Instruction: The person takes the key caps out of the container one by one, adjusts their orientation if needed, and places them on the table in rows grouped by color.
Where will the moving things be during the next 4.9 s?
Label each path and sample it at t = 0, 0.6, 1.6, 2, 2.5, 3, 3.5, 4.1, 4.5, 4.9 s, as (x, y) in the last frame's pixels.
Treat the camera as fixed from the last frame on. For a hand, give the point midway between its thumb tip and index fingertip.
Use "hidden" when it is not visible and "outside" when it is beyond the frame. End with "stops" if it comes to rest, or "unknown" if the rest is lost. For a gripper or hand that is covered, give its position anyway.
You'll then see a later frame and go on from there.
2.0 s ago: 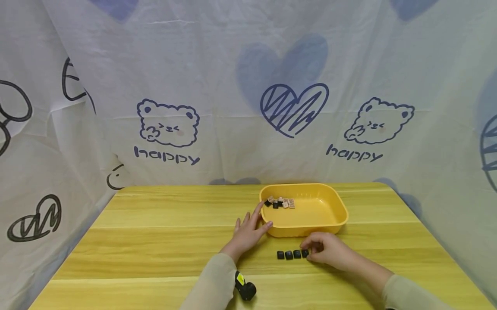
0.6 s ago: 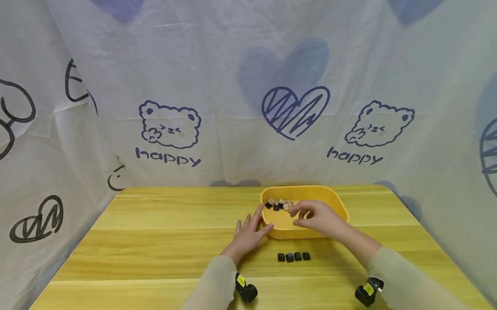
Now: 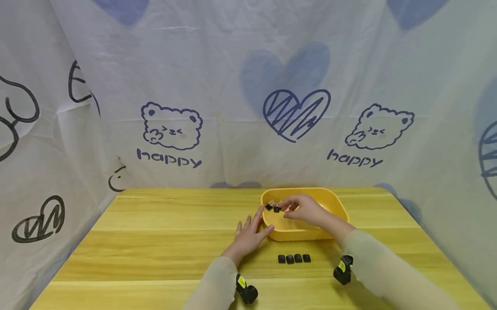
black key cap: (276, 209) (277, 210) (278, 216) (279, 219) (285, 218) (291, 221) (305, 226) (315, 242) (317, 250) (316, 255)
right hand: (278, 209) (274, 208) (273, 214) (274, 215) (279, 214) (285, 217) (298, 222) (308, 237) (310, 245) (310, 250)

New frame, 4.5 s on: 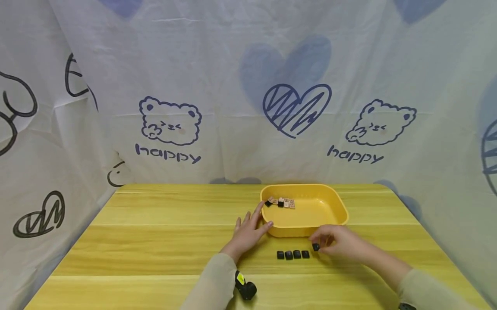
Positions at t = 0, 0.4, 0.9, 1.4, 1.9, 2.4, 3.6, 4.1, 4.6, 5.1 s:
right hand: (309, 241) (309, 247) (306, 247) (306, 247) (306, 248) (308, 247) (290, 211) (283, 205) (279, 202) (277, 204)

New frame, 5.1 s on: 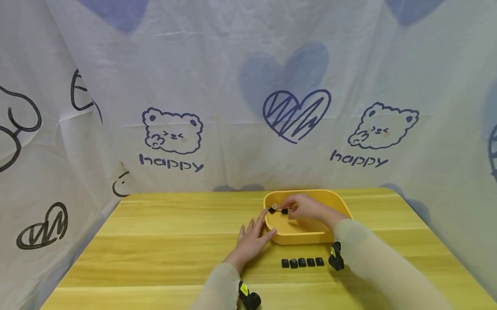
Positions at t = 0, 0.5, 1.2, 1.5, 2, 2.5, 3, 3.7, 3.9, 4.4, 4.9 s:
black key cap: (284, 211) (285, 211) (287, 216) (288, 218) (293, 220) (299, 223) (303, 221) (318, 233) (321, 237) (326, 247) (332, 252)
right hand: (280, 210) (280, 212) (279, 215) (282, 218) (286, 221) (291, 223) (294, 221) (309, 231) (313, 234) (319, 243) (325, 248)

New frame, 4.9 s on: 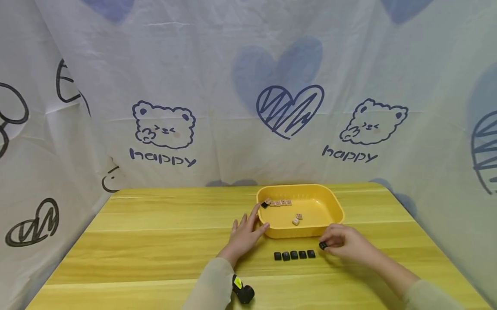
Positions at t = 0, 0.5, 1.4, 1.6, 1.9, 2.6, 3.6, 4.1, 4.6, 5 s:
right hand: (316, 241) (315, 247) (314, 247) (315, 248) (315, 248) (314, 245) (288, 215) (276, 206) (269, 203) (265, 204)

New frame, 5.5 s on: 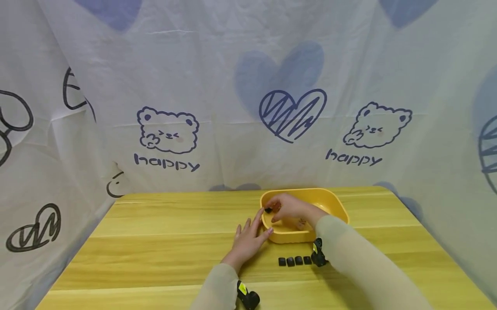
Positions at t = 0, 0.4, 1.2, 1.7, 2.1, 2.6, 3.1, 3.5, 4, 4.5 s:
black key cap: (268, 210) (269, 213) (275, 225) (279, 225) (283, 222) (293, 219) (307, 224) (318, 228) (328, 241) (334, 251)
right hand: (266, 211) (265, 214) (270, 222) (274, 224) (278, 221) (289, 219) (302, 223) (313, 226) (323, 238) (328, 248)

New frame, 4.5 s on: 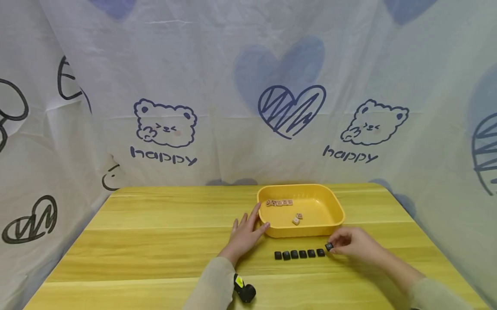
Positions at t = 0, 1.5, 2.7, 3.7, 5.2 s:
right hand: (323, 243) (325, 245) (301, 213) (289, 217) (292, 214)

